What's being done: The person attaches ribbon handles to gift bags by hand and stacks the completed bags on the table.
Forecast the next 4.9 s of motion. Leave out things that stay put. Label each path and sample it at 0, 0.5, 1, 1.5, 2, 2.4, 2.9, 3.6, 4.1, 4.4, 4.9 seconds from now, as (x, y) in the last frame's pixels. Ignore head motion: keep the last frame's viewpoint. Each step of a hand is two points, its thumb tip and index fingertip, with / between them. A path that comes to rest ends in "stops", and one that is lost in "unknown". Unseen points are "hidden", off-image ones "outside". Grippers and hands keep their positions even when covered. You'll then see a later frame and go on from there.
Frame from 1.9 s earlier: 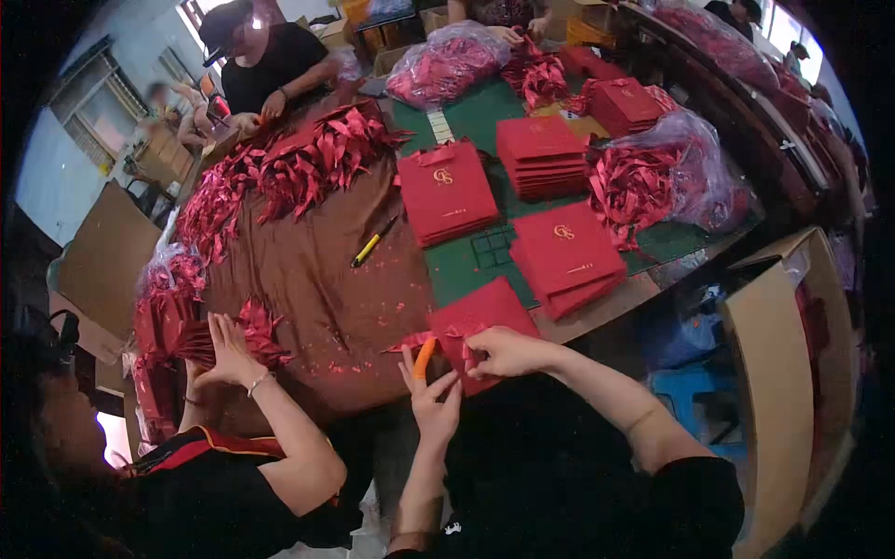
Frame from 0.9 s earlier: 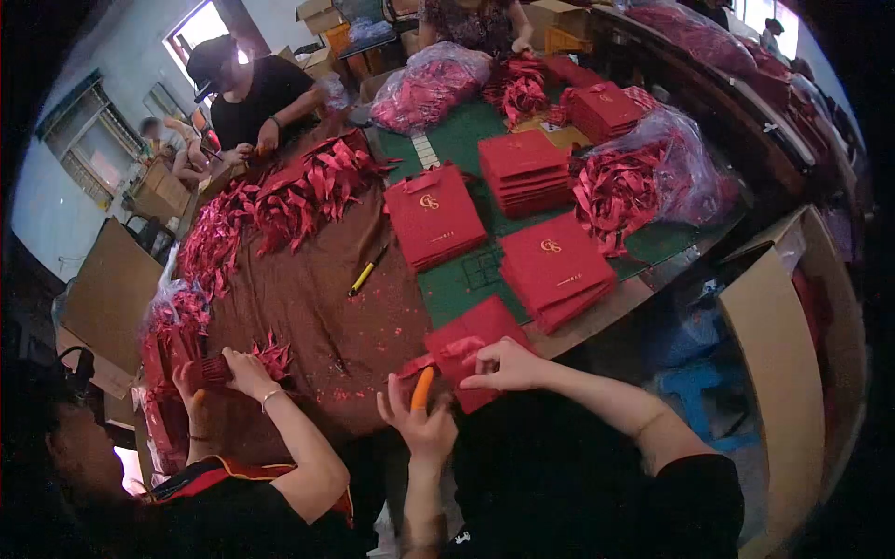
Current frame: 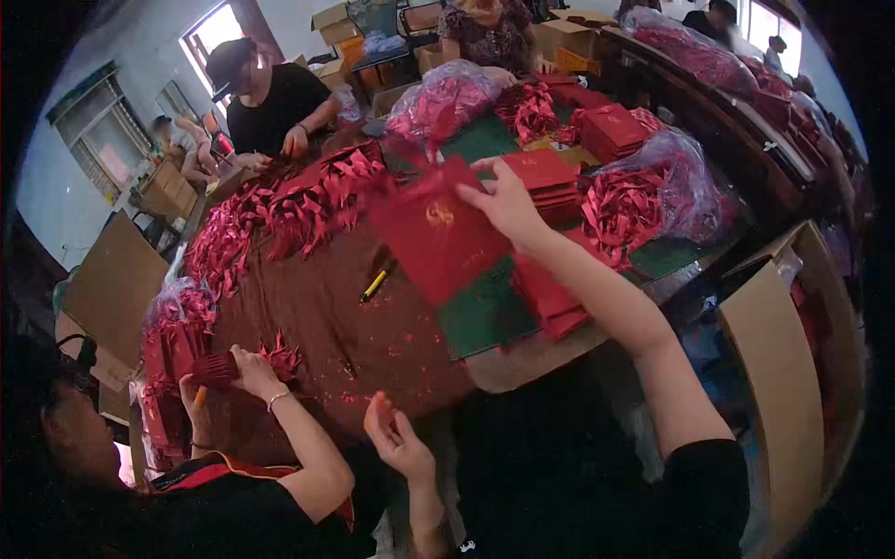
red paper gift bag: (554, 286) (554, 286) (554, 286) (578, 280) (497, 268) (442, 346) (466, 353) (472, 346) (472, 338) stops
red satin ribbon: (420, 157) (429, 184) (438, 185) stops
red satin ribbon: hidden hidden hidden hidden (642, 179) (675, 148) (516, 429) (484, 373) (477, 362) (472, 365) (469, 354)
left hand: (397, 413)/(374, 395) (469, 298)/(461, 269) (475, 272)/(463, 242) (565, 276)/(550, 236) (464, 304)/(455, 297) (410, 362)/(403, 361) (439, 365)/(433, 349) (445, 359)/(441, 350) (445, 359)/(428, 341) stops
right hand: (459, 190)/(469, 176) (460, 194)/(477, 182) (544, 264)/(550, 251) (616, 219)/(626, 220) (642, 173)/(640, 179) (697, 121)/(684, 113) (490, 340)/(478, 357) (461, 364)/(454, 351) (456, 352)/(456, 342) (454, 358)/(456, 350) (450, 347)/(452, 345)

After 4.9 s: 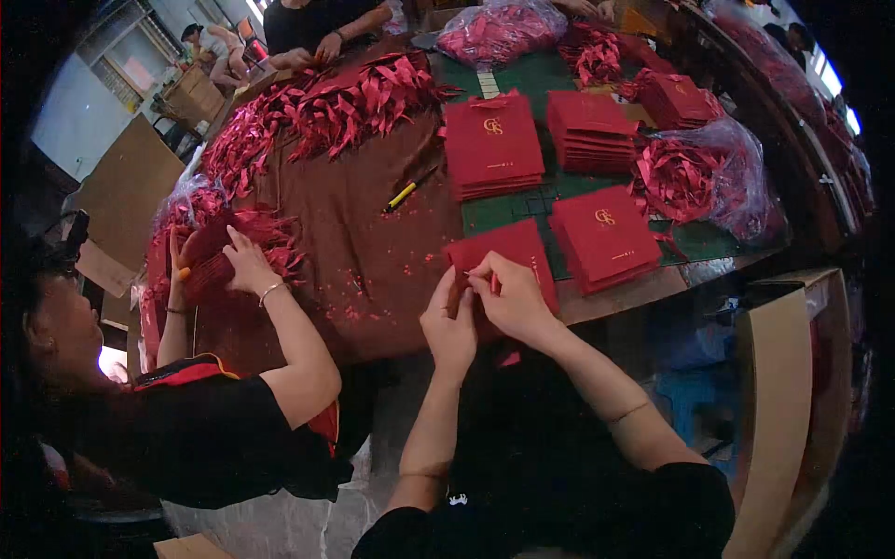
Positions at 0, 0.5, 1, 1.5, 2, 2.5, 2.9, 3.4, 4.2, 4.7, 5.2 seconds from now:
red paper gift bag: (501, 270) (505, 279) (508, 292) (506, 290) (508, 288) (507, 282) (503, 283) (501, 284) (504, 332) (532, 359) (516, 341)
red satin ribbon: (495, 288) (489, 306) (478, 309) (454, 286) (502, 314) (512, 349) (501, 250) (511, 244) (481, 289) (535, 301) (681, 63)
left hand: (467, 289)/(452, 265) (453, 282)/(455, 263) (458, 275)/(460, 266) (409, 292)/(412, 285) (479, 305)/(461, 276) (476, 306)/(462, 276) (466, 327)/(463, 314) (465, 324)/(463, 314) (461, 335)/(462, 326) (446, 359)/(452, 344) (460, 327)/(462, 316)
right hand: (476, 277)/(478, 274) (476, 269)/(483, 263) (468, 273)/(480, 270) (471, 291)/(479, 276) (475, 290)/(480, 270) (531, 401)/(526, 412) (498, 287)/(487, 295) (510, 277)/(502, 284) (522, 342)/(535, 313) (525, 283)/(520, 281) (693, 36)/(673, 47)

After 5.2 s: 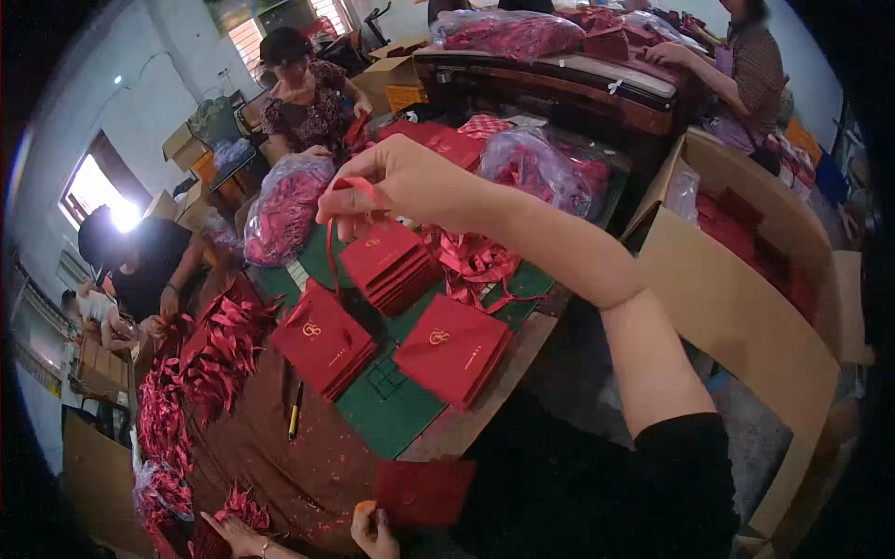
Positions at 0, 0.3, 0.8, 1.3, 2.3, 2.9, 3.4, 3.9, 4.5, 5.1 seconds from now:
red paper gift bag: (424, 493) (417, 474) (422, 463) (428, 472) (413, 486) (397, 470) (392, 470) (394, 471) (395, 459) (397, 448)
red satin ribbon: (333, 238) (380, 132) (456, 108) hidden hidden hidden hidden hidden hidden hidden
red satin ribbon: hidden hidden hidden hidden (479, 151) (410, 517) (382, 470) (368, 476) (373, 475) (365, 468)
left hand: (385, 503)/(380, 496) (376, 479)/(371, 474) (375, 445)/(370, 445) (382, 448)/(376, 452) (380, 503)/(374, 504) (378, 492)/(368, 487) (370, 484)/(355, 472) (371, 480)/(358, 474) (373, 477)/(358, 468) (370, 475)/(354, 466)
right hand: (319, 206)/(324, 222) (375, 113)/(375, 128) (465, 85)/(472, 89) (418, 77)/(416, 74) (467, 117)/(476, 126) (417, 511)/(400, 514) (385, 467)/(378, 457) (372, 475)/(364, 466) (378, 478)/(376, 475) (367, 473)/(369, 467)

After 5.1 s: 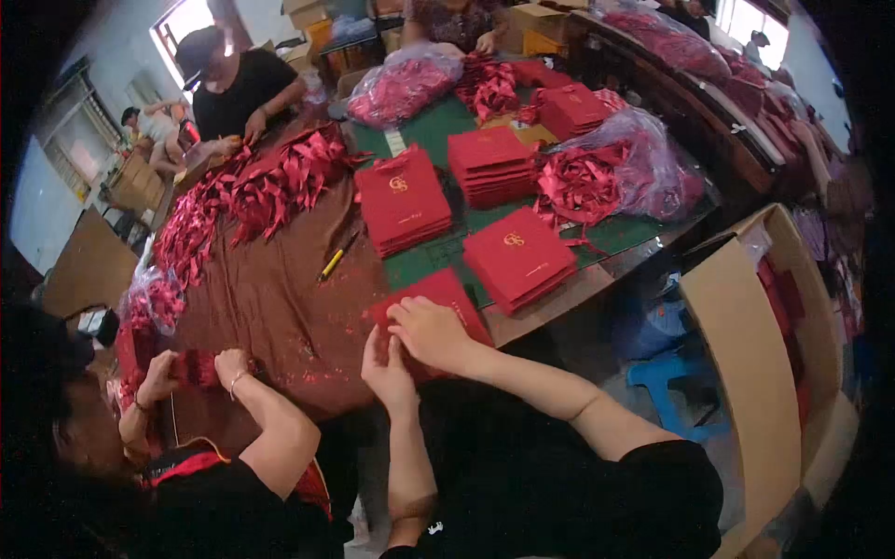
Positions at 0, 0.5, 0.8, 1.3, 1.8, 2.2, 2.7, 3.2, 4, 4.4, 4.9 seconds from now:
red satin ribbon: (394, 324) (407, 328) (405, 324) (383, 341) (418, 346) (439, 359) (448, 370) (433, 309) (442, 324) (437, 317) (434, 323)
left hand: (392, 337)/(378, 323) (390, 331)/(388, 322) (393, 335)/(391, 326) (353, 356)/(351, 348) (420, 354)/(396, 332) (419, 354)/(398, 329) (429, 359)/(399, 327) (411, 373)/(407, 363) (417, 377)/(410, 365) (417, 375)/(414, 364) (416, 371)/(417, 361)
right hand: (394, 330)/(399, 326) (404, 323)/(410, 321) (409, 333)/(417, 321) (410, 335)/(418, 322) (411, 339)/(413, 321) (440, 359)/(442, 337) (483, 400)/(476, 410) (430, 335)/(428, 336) (429, 363)/(436, 359) stops

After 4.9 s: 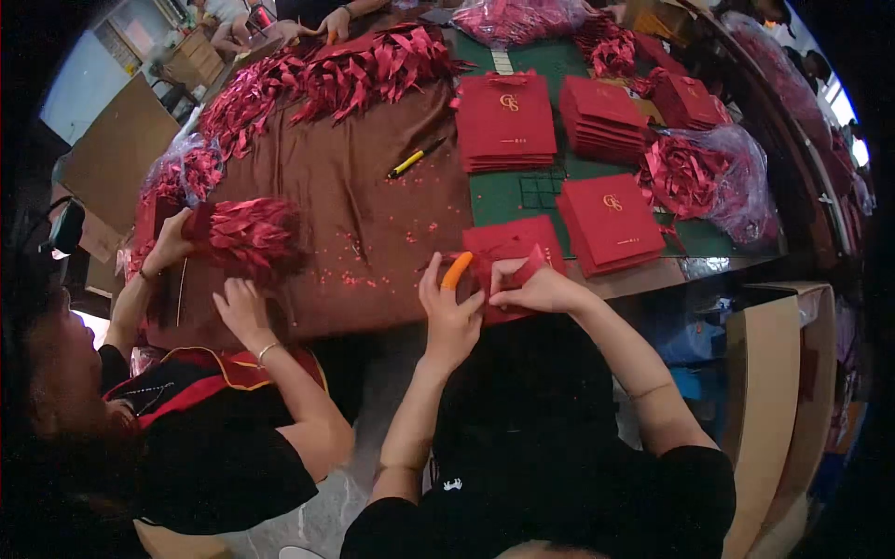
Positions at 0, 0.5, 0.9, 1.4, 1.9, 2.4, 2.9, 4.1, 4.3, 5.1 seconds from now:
red paper gift bag: (515, 268) (521, 267) (519, 267) (525, 291) (494, 268) (504, 266) (498, 267) stops
red satin ribbon: (515, 260) (477, 264) (459, 277) (450, 300) (430, 283) (440, 273) (436, 263) hidden hidden hidden
red satin ribbon: hidden hidden hidden hidden hidden (674, 228) (704, 273) (490, 236) (485, 241) (479, 250)
left hand: (477, 305)/(484, 295) (442, 297)/(440, 293) (416, 304)/(416, 297) (412, 315)/(411, 306) (404, 277)/(400, 270) (442, 273)/(435, 254) (459, 263)/(438, 247) (440, 258)/(436, 245) (448, 261)/(442, 250) (448, 268)/(447, 254)
right hand: (492, 304)/(498, 296) (517, 262)/(528, 271) (518, 256)/(525, 274) (562, 319)/(556, 298) (665, 216)/(668, 215) (688, 224)/(685, 227) (799, 314)/(796, 311) (477, 246)/(477, 244) (472, 250)/(472, 245) (461, 266)/(468, 261)

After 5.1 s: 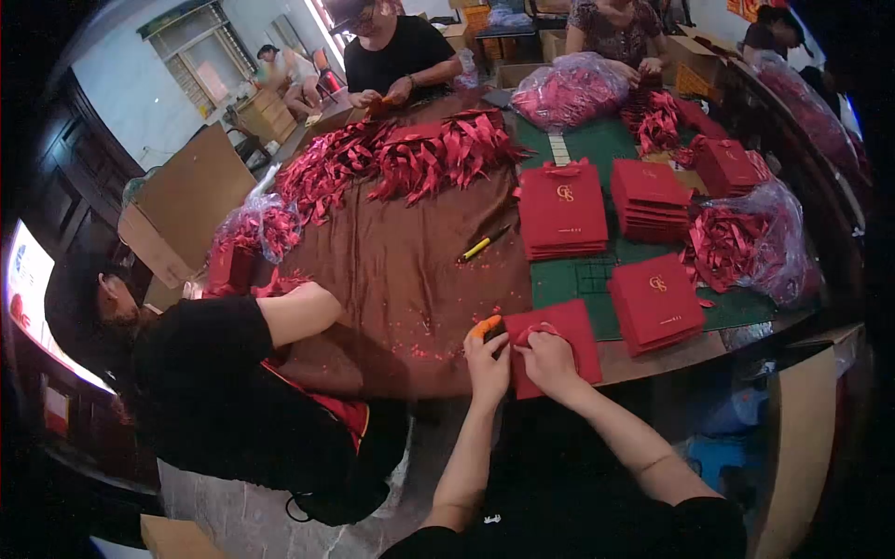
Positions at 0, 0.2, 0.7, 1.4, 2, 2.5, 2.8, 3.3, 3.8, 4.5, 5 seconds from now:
red paper gift bag: (551, 348) (552, 347) (552, 348) (550, 348) (554, 347) (556, 346) (557, 345) (560, 346) (571, 346) stops
red satin ribbon: (536, 333) (538, 327) (534, 325) (524, 331) (527, 332) (529, 336) (527, 334) (532, 335) (544, 331) (501, 347) (500, 351)
left hand: (507, 347)/(507, 334) (508, 348)/(508, 336) (506, 345)/(506, 326) (507, 351)/(508, 337) (513, 354)/(512, 345) (514, 360)/(513, 350) (518, 361)/(515, 354) (520, 357)/(515, 347) (516, 346)/(520, 337) (466, 352)/(464, 343) (541, 376)/(534, 348)
right hand: (519, 346)/(526, 342) (523, 339)/(530, 337) (523, 335)/(530, 332) (518, 343)/(523, 339) (523, 344)/(529, 338) (525, 347)/(530, 343) (522, 346)/(529, 342) (524, 348)/(529, 342) (550, 357)/(549, 343) (544, 358)/(547, 329) (548, 363)/(551, 346)

